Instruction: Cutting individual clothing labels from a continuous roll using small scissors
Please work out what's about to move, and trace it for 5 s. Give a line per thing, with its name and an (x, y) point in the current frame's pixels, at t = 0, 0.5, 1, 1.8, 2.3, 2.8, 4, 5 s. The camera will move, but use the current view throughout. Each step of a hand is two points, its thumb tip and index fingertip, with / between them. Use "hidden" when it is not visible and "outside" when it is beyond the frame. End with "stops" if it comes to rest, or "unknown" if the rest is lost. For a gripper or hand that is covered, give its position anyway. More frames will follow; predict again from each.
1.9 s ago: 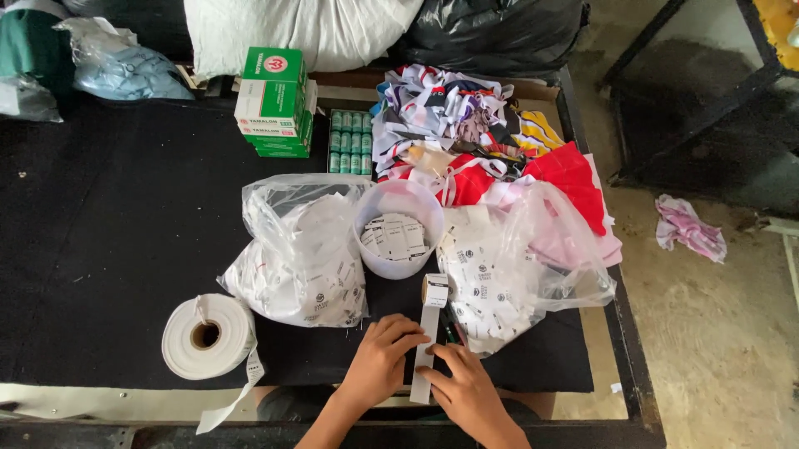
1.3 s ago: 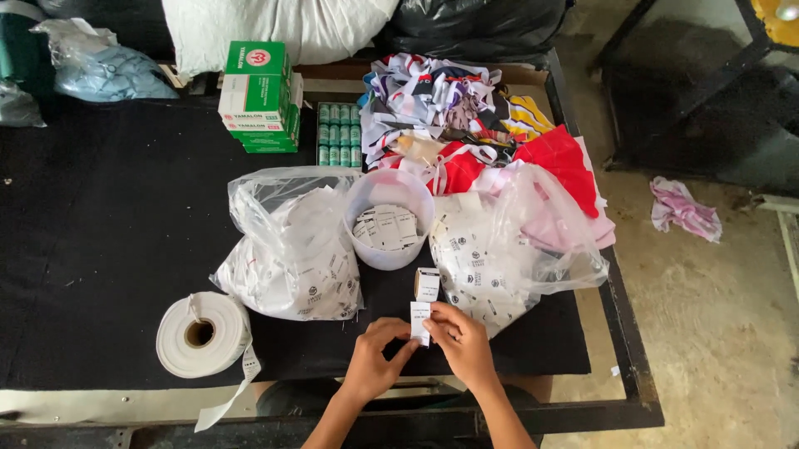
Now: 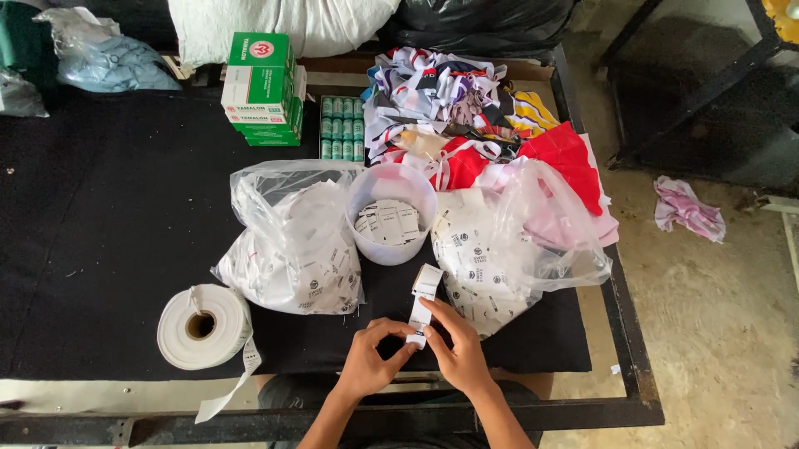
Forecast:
right hand: (425, 329)/(420, 300) (425, 329)/(417, 307) (420, 337)/(421, 317) (419, 339)/(415, 327) (420, 339)/(415, 330) (422, 337)/(417, 330) (421, 338)/(418, 337) (422, 338)/(421, 337)

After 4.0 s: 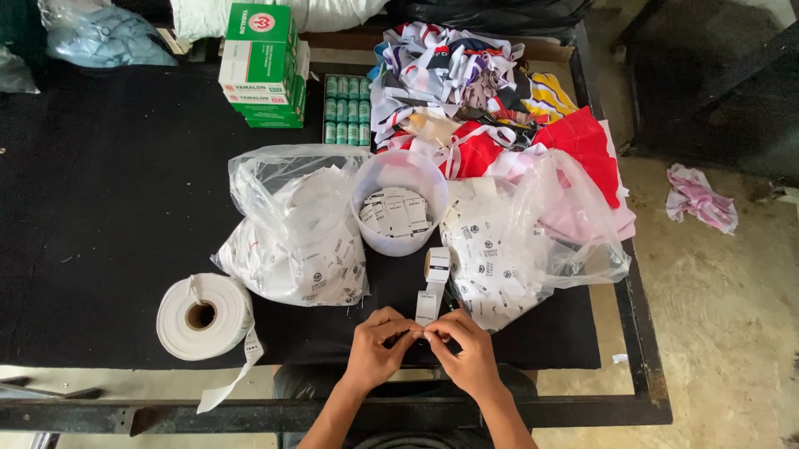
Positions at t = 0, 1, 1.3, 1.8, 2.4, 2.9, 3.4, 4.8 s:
small black thread scissors: (452, 302) (452, 302) (452, 302) (452, 302) (452, 302) (452, 302) (452, 302) (463, 324)
left hand: (418, 330)/(423, 328) (417, 329)/(419, 327) (417, 328)/(418, 328) (414, 326)/(417, 324) (420, 328)/(423, 321) (420, 329)/(418, 313) (420, 325)/(420, 321) (429, 331)/(432, 326)
right hand: (427, 333)/(424, 332) (428, 333)/(428, 331) (428, 332)/(426, 332) (426, 333)/(435, 330) (423, 334)/(417, 319) (425, 337)/(418, 316) (442, 328)/(433, 313) (454, 327)/(450, 308)

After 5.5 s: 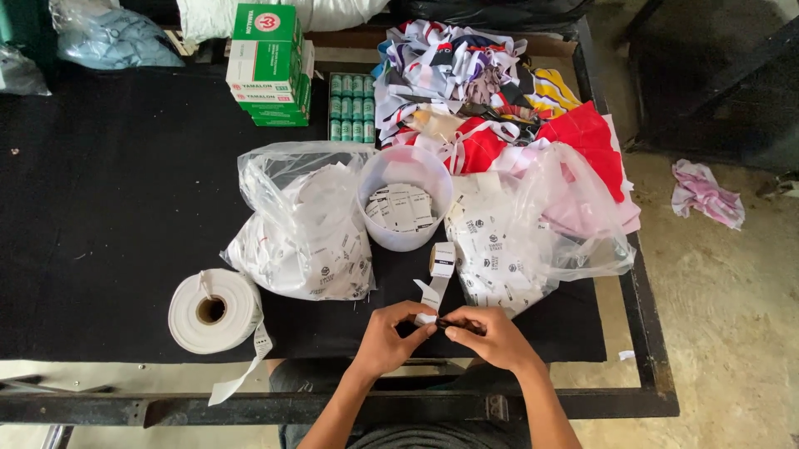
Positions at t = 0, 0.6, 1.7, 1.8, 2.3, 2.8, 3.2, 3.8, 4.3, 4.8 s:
right hand: (445, 331)/(438, 326) (443, 333)/(436, 328) (443, 330)/(440, 336) (443, 330)/(440, 335) (442, 331)/(442, 339) (440, 330)/(439, 338) (440, 329)/(439, 338) (446, 329)/(442, 320) (451, 326)/(447, 312) (448, 326)/(451, 323)

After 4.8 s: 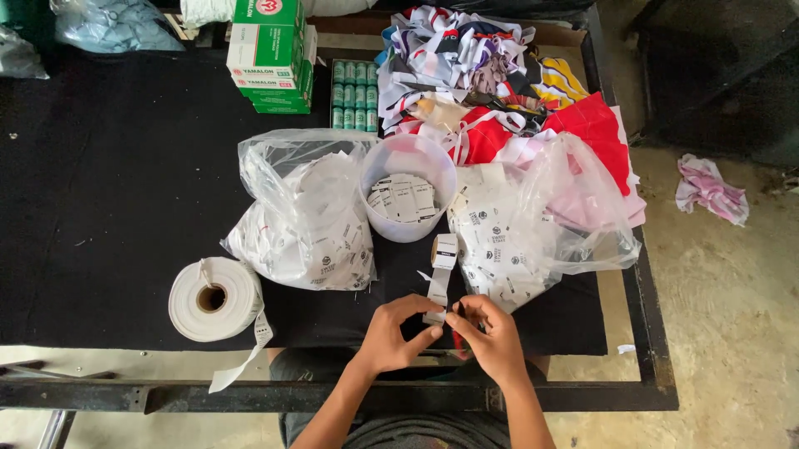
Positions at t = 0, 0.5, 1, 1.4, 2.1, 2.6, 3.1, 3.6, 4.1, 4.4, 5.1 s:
small black thread scissors: (458, 329) (425, 309) (422, 301) (403, 292) (397, 292) (409, 296) (416, 308) (420, 312) stops
left hand: (442, 327)/(444, 310) (433, 314)/(427, 327) (425, 306)/(433, 314) (409, 300)/(421, 315) (408, 292)/(409, 316) (412, 299)/(425, 296) (421, 313)/(420, 318) (424, 320)/(412, 330) (425, 320)/(424, 318) (424, 320)/(422, 314) (425, 318)/(419, 323)
right hand: (450, 317)/(452, 314) (456, 304)/(448, 310) (432, 317)/(430, 299) (441, 306)/(438, 296) (436, 315)/(429, 299) (437, 317)/(432, 303) (439, 320)/(434, 299) (438, 323)/(432, 301) (446, 312)/(440, 305) stops

